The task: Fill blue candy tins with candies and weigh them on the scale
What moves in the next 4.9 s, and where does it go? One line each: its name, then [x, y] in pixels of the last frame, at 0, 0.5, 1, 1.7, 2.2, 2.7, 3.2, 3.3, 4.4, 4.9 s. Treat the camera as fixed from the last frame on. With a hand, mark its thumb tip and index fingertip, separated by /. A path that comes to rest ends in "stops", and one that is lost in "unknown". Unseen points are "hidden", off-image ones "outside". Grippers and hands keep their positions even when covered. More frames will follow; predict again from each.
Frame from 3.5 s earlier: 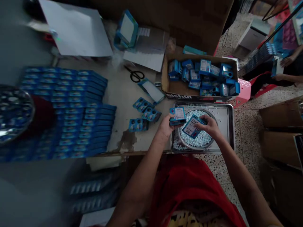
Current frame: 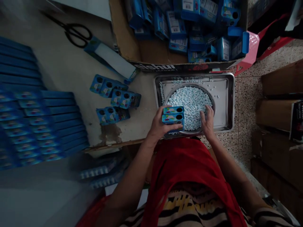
blue candy tin: [173, 118] [181, 112] [181, 117] [186, 116] [185, 114] [182, 121] [177, 117] [178, 116] [180, 109] [175, 111]
blue candy tin: [173, 110] [183, 106] [180, 109] [184, 108] [185, 107] [180, 113] [174, 109] [175, 108] [179, 102] [173, 102]
left hand: [181, 127]/[170, 112] [188, 116]/[181, 98] [188, 122]/[176, 106] [190, 117]/[182, 105] [192, 117]/[182, 103] [188, 123]/[178, 109] [182, 118]/[170, 105] [182, 117]/[171, 105] [187, 111]/[177, 97] [184, 118]/[170, 97]
right hand: [201, 112]/[204, 105] [201, 103]/[198, 102] unknown

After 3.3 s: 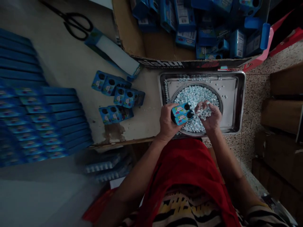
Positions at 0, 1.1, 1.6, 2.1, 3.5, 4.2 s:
blue candy tin: [184, 118] [186, 111] [182, 113] [185, 115] [184, 116] [184, 119]
blue candy tin: [181, 110] [186, 103] [180, 103] [185, 106] [182, 107] [181, 110]
left hand: [188, 119]/[177, 106] [194, 113]/[183, 98] [191, 121]/[177, 98] [189, 118]/[181, 103] [193, 124]/[181, 103] [192, 123]/[178, 106]
right hand: [208, 104]/[205, 110] [205, 115]/[195, 122] [188, 114]/[190, 104] [210, 104]/[205, 109] [200, 110]/[201, 108] [209, 103]/[208, 106]

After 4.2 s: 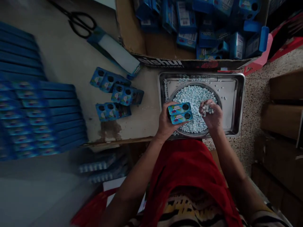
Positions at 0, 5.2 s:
blue candy tin: [181, 118] [121, 106]
blue candy tin: [179, 108] [88, 124]
right hand: [208, 103]/[206, 106] [145, 134]/[143, 126]

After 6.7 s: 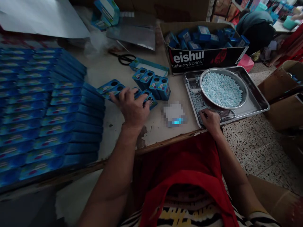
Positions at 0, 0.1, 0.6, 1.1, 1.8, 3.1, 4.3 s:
blue candy tin: [149, 100] [150, 100] [148, 98] [155, 97] [175, 104] [172, 106] [178, 104]
round metal bowl of pale blue candies: [223, 89] [223, 89] [223, 89] [223, 89] [223, 89] [223, 89] [230, 83]
left hand: [151, 101]/[150, 100] [150, 102]/[149, 99] [150, 102]/[148, 98] [156, 101]/[156, 99] [175, 106]/[178, 102] [148, 125]/[146, 120] [178, 107]/[171, 101]
right hand: [200, 112]/[200, 113] [200, 112]/[200, 113] [206, 108]/[206, 110] [205, 109]/[205, 110] [205, 110]/[204, 111] [221, 87]/[224, 89] [231, 101]/[230, 98]

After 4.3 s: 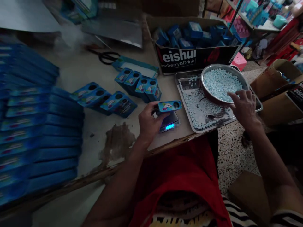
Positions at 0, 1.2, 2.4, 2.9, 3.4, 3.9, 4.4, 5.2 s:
blue candy tin: [169, 108] [163, 111] [162, 112] [162, 112] [165, 110] [78, 144] outside [41, 85]
blue candy tin: [118, 104] [118, 104] [118, 104] [118, 104] [118, 104] [117, 103] [162, 106] [167, 112]
left hand: [169, 111]/[162, 105] [168, 116]/[158, 110] [137, 134]/[126, 125] [147, 126]/[137, 116] [170, 114]/[163, 100] [94, 142]/[80, 134] outside [75, 85]/[54, 79]
right hand: [226, 103]/[225, 100] [192, 103]/[194, 104] [196, 109]/[195, 103] [166, 105]/[168, 102] [176, 99]/[174, 98] [122, 99]/[123, 100] [163, 103]/[167, 106] [171, 112]/[174, 114]

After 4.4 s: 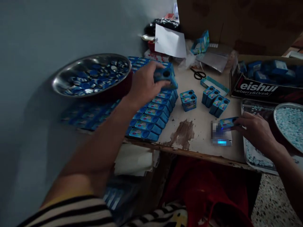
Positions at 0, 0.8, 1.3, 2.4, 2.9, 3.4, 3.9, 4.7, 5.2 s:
blue candy tin: [164, 76] [170, 86] [168, 85] stops
blue candy tin: [228, 124] [225, 130] [225, 129] [225, 129] [224, 129] [239, 123] [238, 124] [262, 133] [220, 126]
left hand: [169, 83]/[162, 69] [180, 90]/[175, 85] unknown
right hand: [232, 123]/[232, 126] [231, 132]/[232, 134] [253, 147]/[255, 134] [268, 130]/[267, 135] [264, 133]/[262, 134] [269, 127]/[272, 132] [272, 122]/[273, 130] unknown

